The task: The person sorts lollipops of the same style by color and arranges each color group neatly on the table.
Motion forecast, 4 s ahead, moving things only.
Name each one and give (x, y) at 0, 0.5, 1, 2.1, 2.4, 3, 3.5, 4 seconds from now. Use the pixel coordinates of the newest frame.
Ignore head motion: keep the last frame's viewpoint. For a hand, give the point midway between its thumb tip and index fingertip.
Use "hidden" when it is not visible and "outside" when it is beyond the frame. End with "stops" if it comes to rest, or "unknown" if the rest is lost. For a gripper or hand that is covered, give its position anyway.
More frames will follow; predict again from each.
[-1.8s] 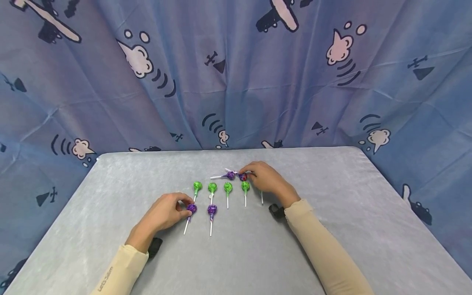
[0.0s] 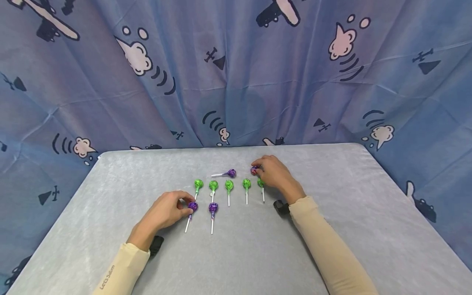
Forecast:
purple lollipop with white stick: (254, 170) (253, 171) (253, 172) (255, 170) (258, 165) (262, 160) (254, 169) (246, 178)
right hand: (262, 167) (262, 169) (262, 171) (262, 169) (265, 165) (268, 160) (262, 169) (254, 177)

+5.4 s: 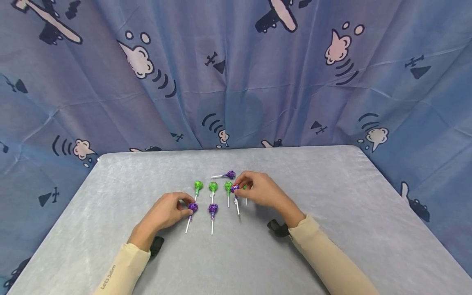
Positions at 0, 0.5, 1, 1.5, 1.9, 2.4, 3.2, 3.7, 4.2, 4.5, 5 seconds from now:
purple lollipop with white stick: (235, 190) (230, 200) (229, 209) stops
purple lollipop with white stick: (230, 175) (230, 175) (230, 175) (230, 175) (230, 175) (230, 175) (230, 175) (230, 174) (235, 172) (240, 169) (245, 170)
right hand: (243, 189) (239, 199) (239, 207) (237, 208) (237, 209) (238, 204) (241, 169) (238, 173) (243, 172) (248, 169) (253, 169)

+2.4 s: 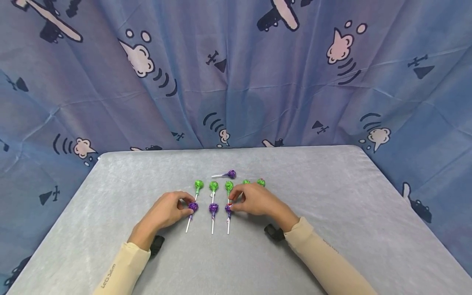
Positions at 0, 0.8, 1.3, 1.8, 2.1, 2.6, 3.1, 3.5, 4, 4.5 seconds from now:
purple lollipop with white stick: (231, 175) (231, 175) (231, 173) (235, 171) (241, 168) (245, 170) (246, 169) (245, 171) (244, 171) (243, 173)
right hand: (239, 204) (241, 169) (239, 173) (243, 171) (249, 169) stops

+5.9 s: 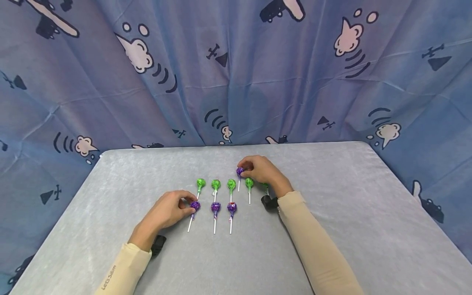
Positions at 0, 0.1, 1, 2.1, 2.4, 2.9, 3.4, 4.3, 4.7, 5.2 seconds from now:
purple lollipop with white stick: (240, 172) (240, 172) (243, 163) (254, 192) (253, 197) (249, 204) (250, 207) stops
right hand: (248, 171) (248, 171) (250, 163) (262, 192) (262, 197) (257, 204) (257, 206) (257, 207) (257, 207) (259, 203)

